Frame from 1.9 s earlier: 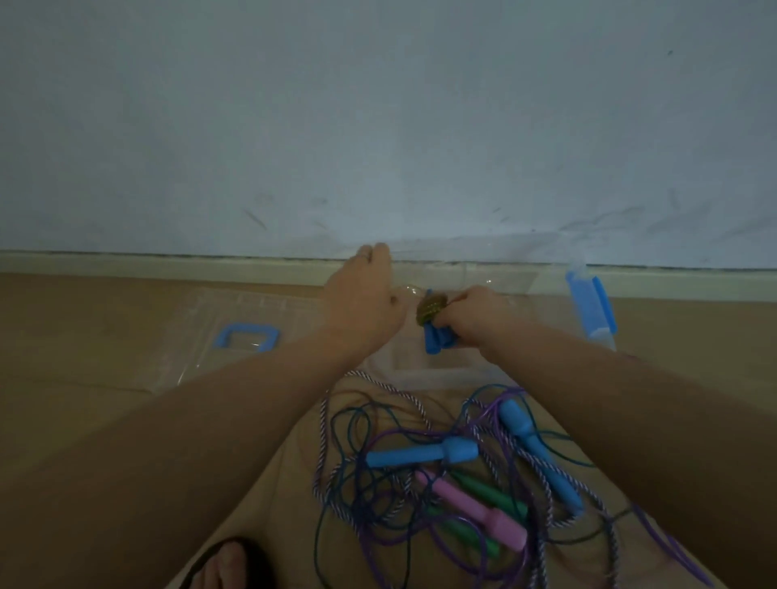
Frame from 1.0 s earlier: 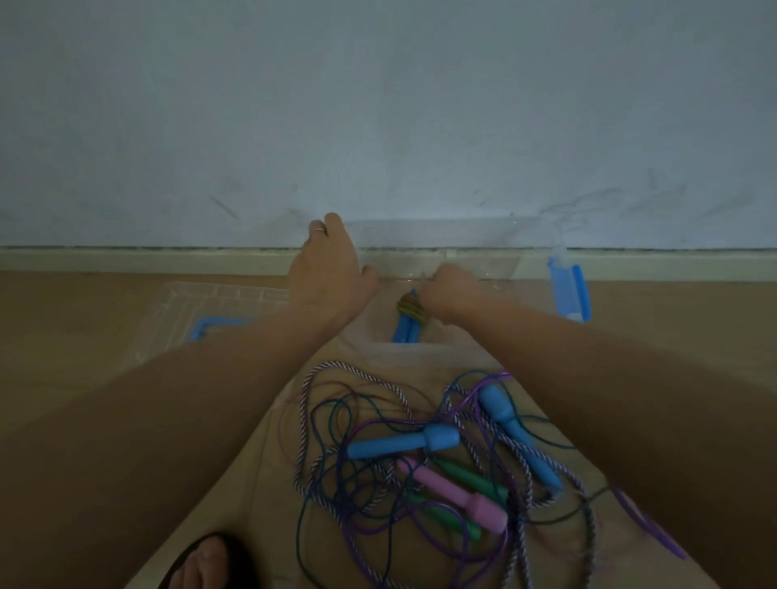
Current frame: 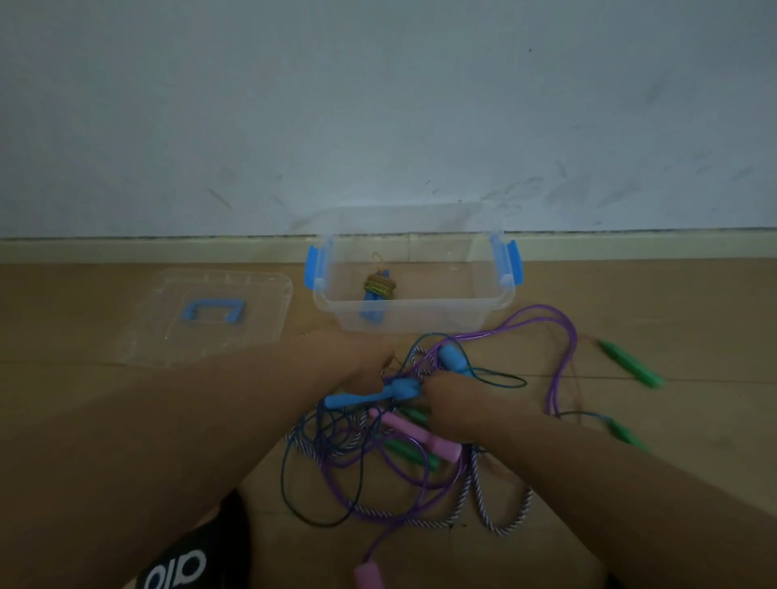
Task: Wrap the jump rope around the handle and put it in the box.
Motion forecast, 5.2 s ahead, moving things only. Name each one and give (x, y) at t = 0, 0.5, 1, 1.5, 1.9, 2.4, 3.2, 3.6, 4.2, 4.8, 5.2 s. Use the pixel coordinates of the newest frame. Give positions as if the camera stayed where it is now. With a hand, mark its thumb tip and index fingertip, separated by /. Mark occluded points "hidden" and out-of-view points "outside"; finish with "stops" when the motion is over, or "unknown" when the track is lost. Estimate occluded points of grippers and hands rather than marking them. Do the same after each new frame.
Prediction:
salmon-pink jump rope with green handles: (431, 395) (415, 342) (413, 291) (410, 253) (401, 347) (339, 268) (313, 271) (327, 274) (330, 291) (357, 366) (371, 357)
left hand: (380, 381)/(380, 365) (407, 363)/(425, 328) (423, 266)/(390, 334) (388, 251)/(352, 310) (335, 341)/(274, 380) (174, 210)/(202, 285) (191, 189)/(212, 273) (196, 213)/(177, 286) (249, 284)/(227, 303) (367, 358)/(341, 369) (291, 369)/(227, 374)
right hand: (432, 408)/(430, 395) (414, 353)/(418, 340) (407, 315)/(402, 276) (450, 277)/(443, 304) (493, 327)/(500, 361) (508, 354)/(512, 378) (427, 324)/(448, 353) (498, 377)/(505, 397) (505, 318)/(521, 355) (371, 355)/(388, 386) (467, 369)/(493, 367)

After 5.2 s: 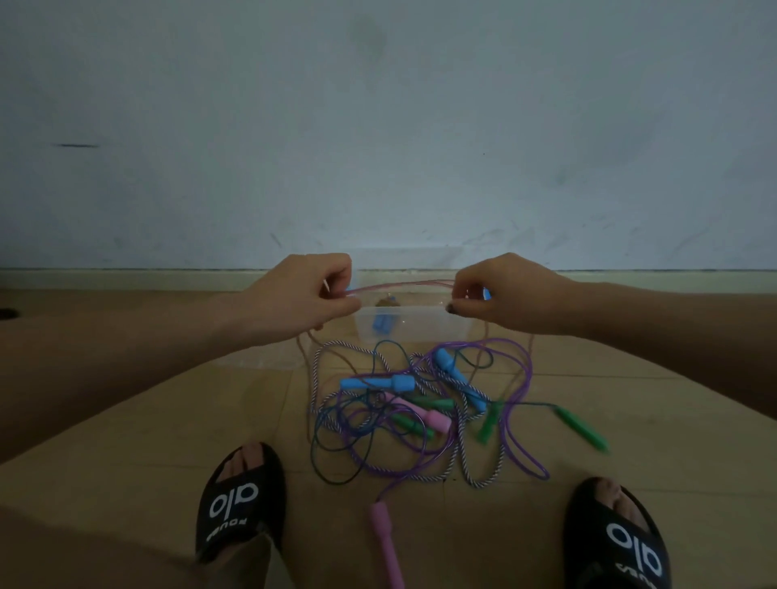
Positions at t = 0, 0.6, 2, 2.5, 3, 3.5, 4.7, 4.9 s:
salmon-pink jump rope with green handles: (401, 284) (394, 290) (373, 283) (338, 322) (362, 272) (368, 273) (382, 274) (375, 286)
left hand: (359, 295)/(331, 292) (343, 253)/(327, 288) (344, 208)/(349, 214) (299, 214)/(308, 221) (339, 205)/(338, 203) (287, 302)/(285, 301) (374, 281)/(354, 298) (323, 282)/(305, 297)
right hand: (447, 302)/(461, 305) (454, 260)/(468, 290) (380, 313)/(396, 337) (445, 377)/(431, 329) (361, 311)/(368, 317) (401, 260)/(417, 288) (390, 258)/(402, 289) (424, 286)/(448, 308)

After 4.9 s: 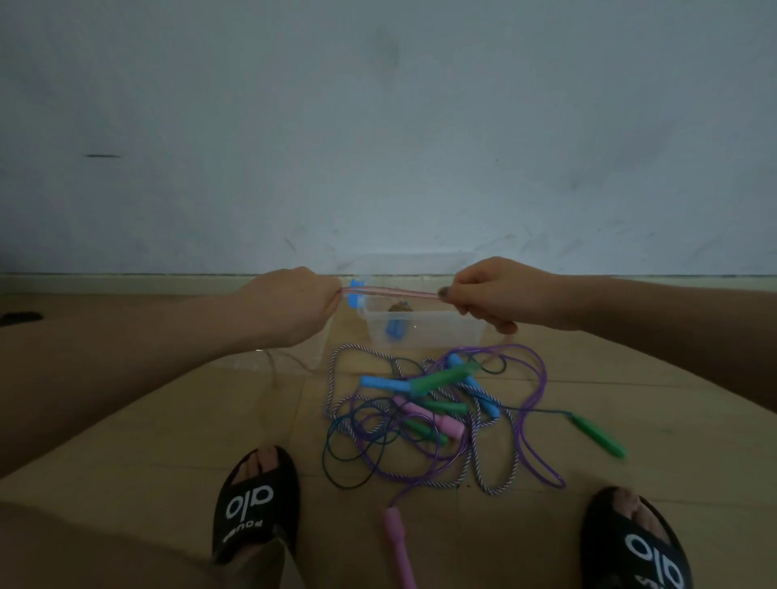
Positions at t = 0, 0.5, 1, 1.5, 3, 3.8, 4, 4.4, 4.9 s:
salmon-pink jump rope with green handles: (391, 291) (419, 294) (395, 287) (417, 285) (410, 280) (419, 294) (422, 289) (437, 301) (467, 317)
left hand: (340, 288)/(322, 302) (414, 279)/(410, 294) (335, 284)/(314, 298) (406, 310)/(410, 295) (391, 320)/(396, 287) (363, 272)/(343, 295) (336, 251)/(323, 276) (285, 234)/(280, 256) (399, 297)/(369, 316)
right hand: (440, 292)/(464, 314) (406, 260)/(420, 286) (455, 276)/(472, 305) (419, 268)/(427, 304) (412, 259)/(427, 292) (431, 289)/(448, 324) (443, 286)/(452, 318) (456, 297)/(467, 327) (421, 287)/(421, 312)

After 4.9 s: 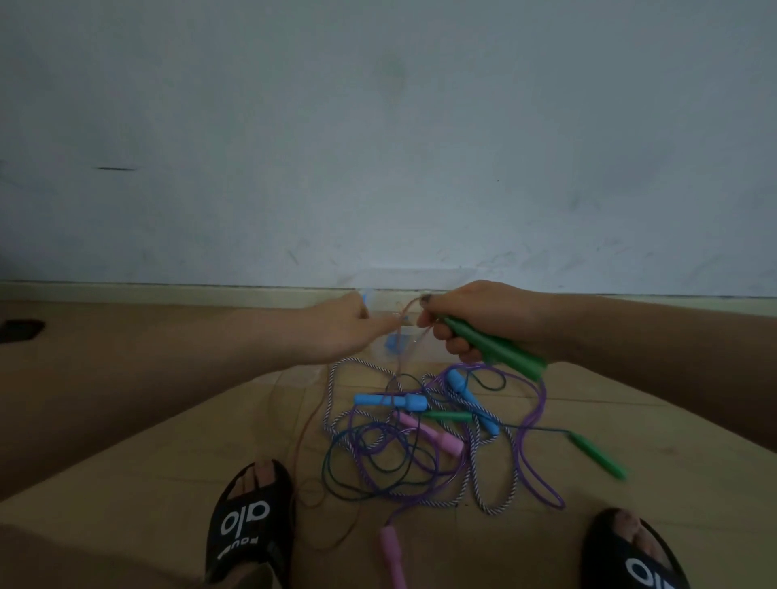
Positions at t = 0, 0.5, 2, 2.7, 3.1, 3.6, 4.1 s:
salmon-pink jump rope with green handles: (467, 334) (430, 327) (406, 314) (396, 301) (389, 299) (394, 348) (406, 361)
left hand: (400, 313)/(371, 330) (434, 321)/(444, 330) (417, 330)/(388, 314) (404, 300)/(371, 319) (394, 298)/(369, 339) (424, 378)/(399, 345) (421, 372)/(384, 357)
right hand: (422, 303)/(422, 328) (423, 289)/(417, 301) (419, 281)/(435, 325) (426, 273)/(430, 299) (407, 325)/(393, 318) (400, 354)/(423, 364) (397, 340)/(398, 349)

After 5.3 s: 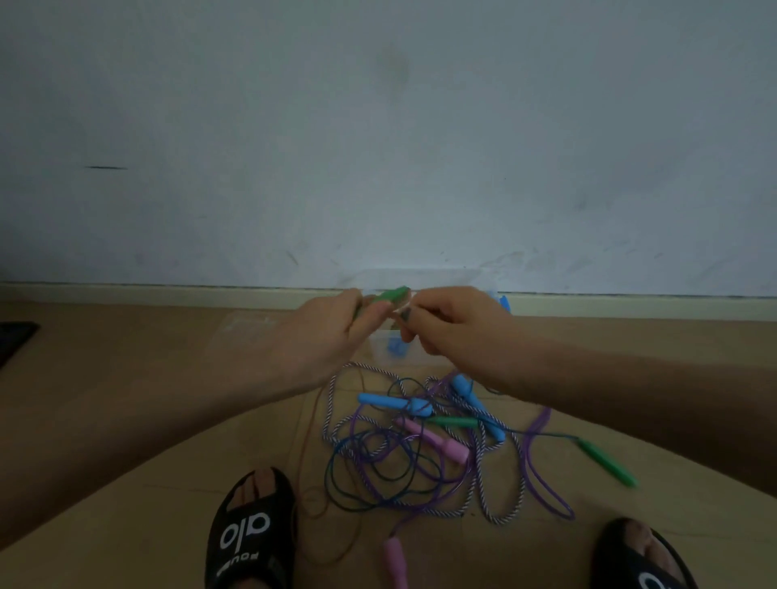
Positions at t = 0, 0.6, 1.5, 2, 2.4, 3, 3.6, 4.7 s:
salmon-pink jump rope with green handles: (386, 300) (402, 343) (365, 275) (363, 308) (390, 348) (386, 315) (402, 358) (397, 352)
left hand: (390, 293)/(373, 315) (425, 355)/(403, 326) (368, 304)/(348, 314) (363, 325)/(341, 336) (381, 344)/(377, 335) (375, 337)/(374, 336) (372, 354)/(375, 359) (376, 378)/(354, 364)
right hand: (406, 311)/(406, 341) (383, 295)/(407, 322) (400, 322)/(442, 357) (386, 351)/(432, 374) (385, 278)/(442, 299) (404, 322)/(427, 372) (360, 282)/(413, 306) (360, 281)/(422, 297)

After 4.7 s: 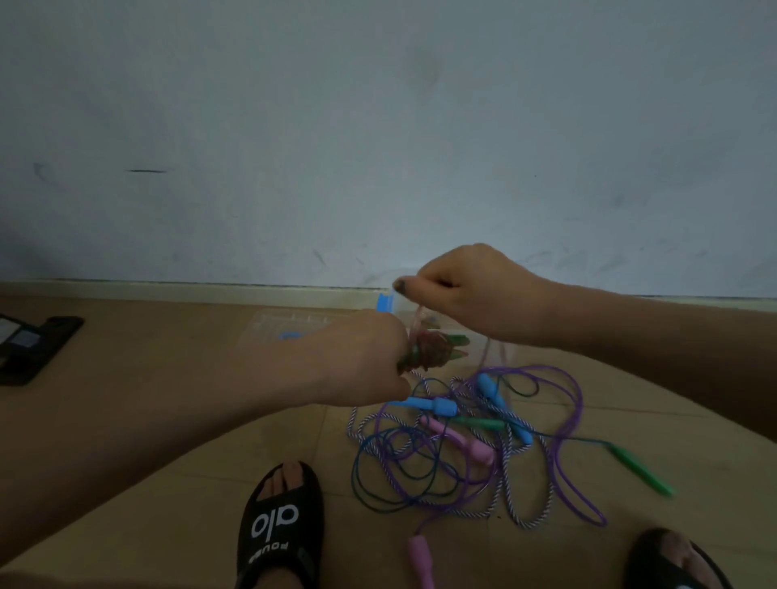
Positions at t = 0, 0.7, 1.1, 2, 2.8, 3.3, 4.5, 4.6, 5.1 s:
salmon-pink jump rope with green handles: (429, 350) (439, 313) (402, 337) (402, 306) (404, 300) (419, 359) (428, 367) (430, 359) (429, 360)
left hand: (407, 375)/(385, 361) (435, 359)/(418, 354) (389, 362)/(383, 352) (395, 348)/(394, 337) (403, 354)/(401, 342) (409, 374)/(415, 364) (478, 400)/(465, 376) (486, 372)/(466, 385) (463, 386)/(446, 372)
right hand: (394, 279)/(455, 295) (422, 329)/(453, 364) (403, 360)/(454, 400) (433, 353)/(468, 404) (440, 350)/(474, 392) (398, 283)/(461, 303) (399, 323)/(468, 329) (404, 319)/(472, 320) (409, 310)/(430, 322)

